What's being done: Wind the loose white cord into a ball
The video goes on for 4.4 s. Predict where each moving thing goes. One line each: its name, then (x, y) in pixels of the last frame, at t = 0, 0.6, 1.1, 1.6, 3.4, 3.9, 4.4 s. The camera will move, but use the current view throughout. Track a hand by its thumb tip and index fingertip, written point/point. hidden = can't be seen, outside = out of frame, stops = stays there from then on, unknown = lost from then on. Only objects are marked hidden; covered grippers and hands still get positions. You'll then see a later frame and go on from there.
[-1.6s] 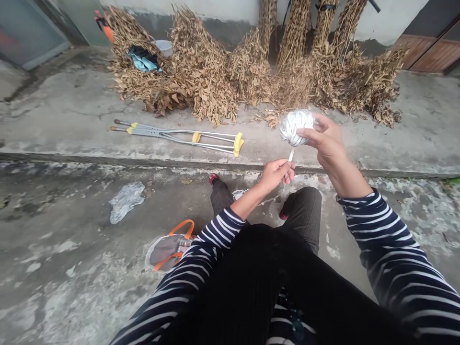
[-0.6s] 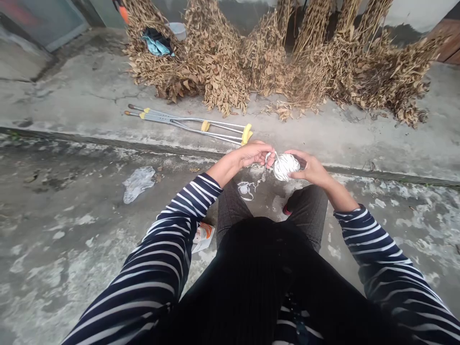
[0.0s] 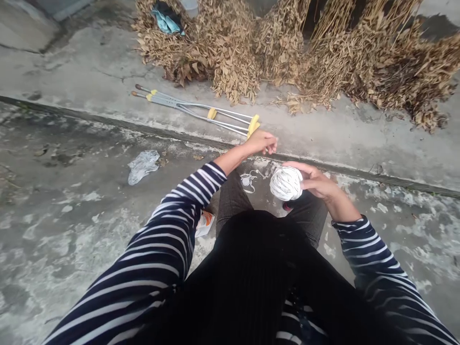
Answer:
ball of white cord: (286, 183) (292, 187) (305, 176) (303, 187) (363, 215) (367, 186) (336, 179)
left hand: (281, 144)/(275, 150) (280, 165)/(277, 171) (285, 168)/(292, 157) (288, 168)/(279, 172) (323, 49)/(326, 75) (255, 95)/(257, 100) unknown
right hand: (295, 187)/(282, 166) (301, 188)/(285, 162) (311, 177)/(301, 158) (312, 191)/(294, 162) (395, 228)/(364, 186) (399, 199)/(372, 162) (348, 180)/(337, 156)

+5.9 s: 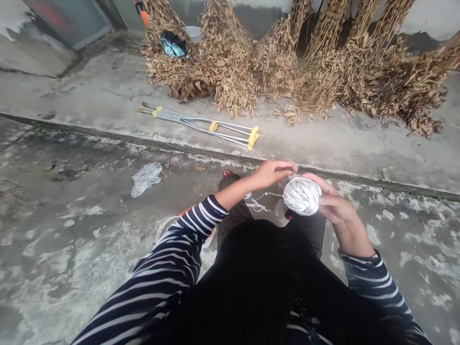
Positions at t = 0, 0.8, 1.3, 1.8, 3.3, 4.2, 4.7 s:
ball of white cord: (302, 196) (298, 201) (307, 163) (352, 147) (324, 115) hidden hidden
left hand: (294, 175)/(296, 174) (290, 181)/(285, 184) (288, 158)/(284, 163) (287, 180)/(282, 184) (314, 142)/(311, 145) (283, 173)/(277, 178) unknown
right hand: (311, 200)/(301, 178) (314, 212)/(302, 183) (314, 172)/(314, 147) (346, 159)/(355, 128) (326, 114)/(327, 103) unknown

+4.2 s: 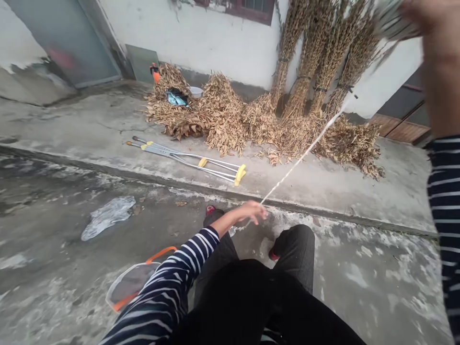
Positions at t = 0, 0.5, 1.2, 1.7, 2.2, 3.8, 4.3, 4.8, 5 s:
ball of white cord: hidden hidden (338, 106) (312, 134) (309, 136) (307, 128) (315, 110) stops

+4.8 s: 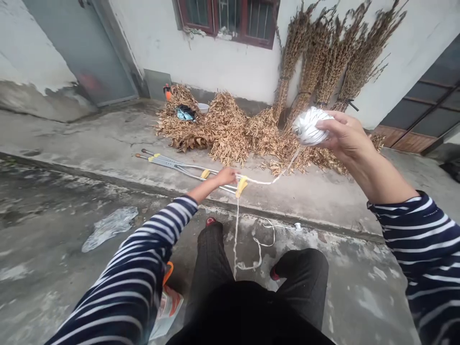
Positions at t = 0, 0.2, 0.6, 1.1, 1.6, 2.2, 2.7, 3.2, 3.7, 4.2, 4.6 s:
ball of white cord: (312, 126) (311, 128) (299, 139) (300, 141) (293, 154) (282, 191) (281, 217) (287, 201) (318, 173) (311, 175) (313, 164)
left hand: (242, 181)/(245, 182) (263, 180)/(270, 173) (299, 160)/(297, 165) (289, 188)/(288, 192) (276, 191)/(275, 193) (274, 186)/(271, 191) (266, 199)/(265, 201) (274, 205)/(275, 197) (252, 216)/(248, 223) (296, 203)/(298, 203) (270, 214)/(267, 221)
right hand: (311, 126)/(314, 116) (309, 129)/(313, 118) (300, 138)/(301, 129) (298, 142)/(302, 130) (286, 163)/(291, 142) (288, 197)/(273, 184) (290, 219)/(273, 209) (292, 200)/(281, 189) (327, 174)/(319, 163) (323, 180)/(313, 162) (324, 166)/(321, 153)

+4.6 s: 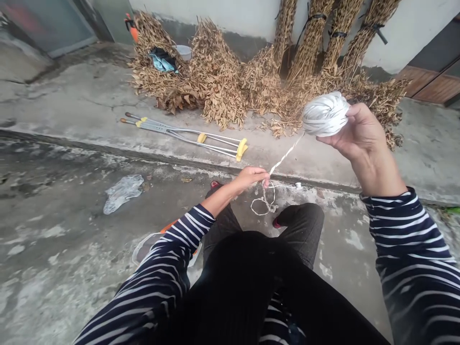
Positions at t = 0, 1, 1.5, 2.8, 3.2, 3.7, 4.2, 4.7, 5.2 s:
ball of white cord: (326, 114) (344, 118) (353, 113) (302, 174) (295, 184) (282, 192) (293, 191) (301, 193) (296, 198)
left hand: (271, 175)/(268, 182) (244, 140)/(243, 148) (292, 198)/(290, 199) (286, 166)/(292, 157) (281, 162)/(279, 169) (273, 173)/(267, 176) (274, 178)/(275, 180) (267, 169)/(267, 171) (257, 171)/(259, 171)
right hand: (339, 116)/(337, 98) (360, 118)/(347, 98) (370, 111)/(354, 94) (311, 172)/(299, 158) (303, 182)/(294, 168) (290, 197)/(282, 177) (302, 189)/(291, 174) (309, 192)/(300, 177) (307, 204)/(291, 176)

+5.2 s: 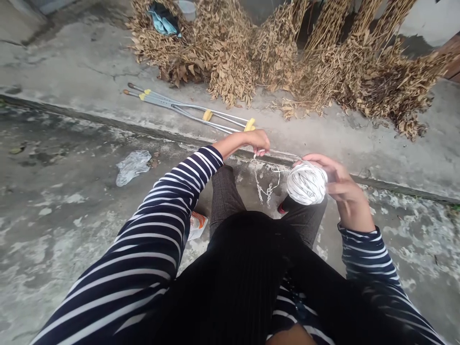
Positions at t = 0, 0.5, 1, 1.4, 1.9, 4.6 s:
ball of white cord: (307, 183) (345, 168) (352, 166) (340, 177) (325, 157) (355, 75)
left hand: (266, 153)/(267, 153) (275, 183)/(276, 184) (274, 166)/(271, 171) (272, 152)/(263, 157) (285, 183)/(278, 190) (321, 113)/(322, 115)
right hand: (319, 190)/(304, 160) (357, 164)/(337, 145) (368, 163)/(346, 144) (359, 178)/(337, 152) (333, 164)/(332, 142) (337, 96)/(387, 32)

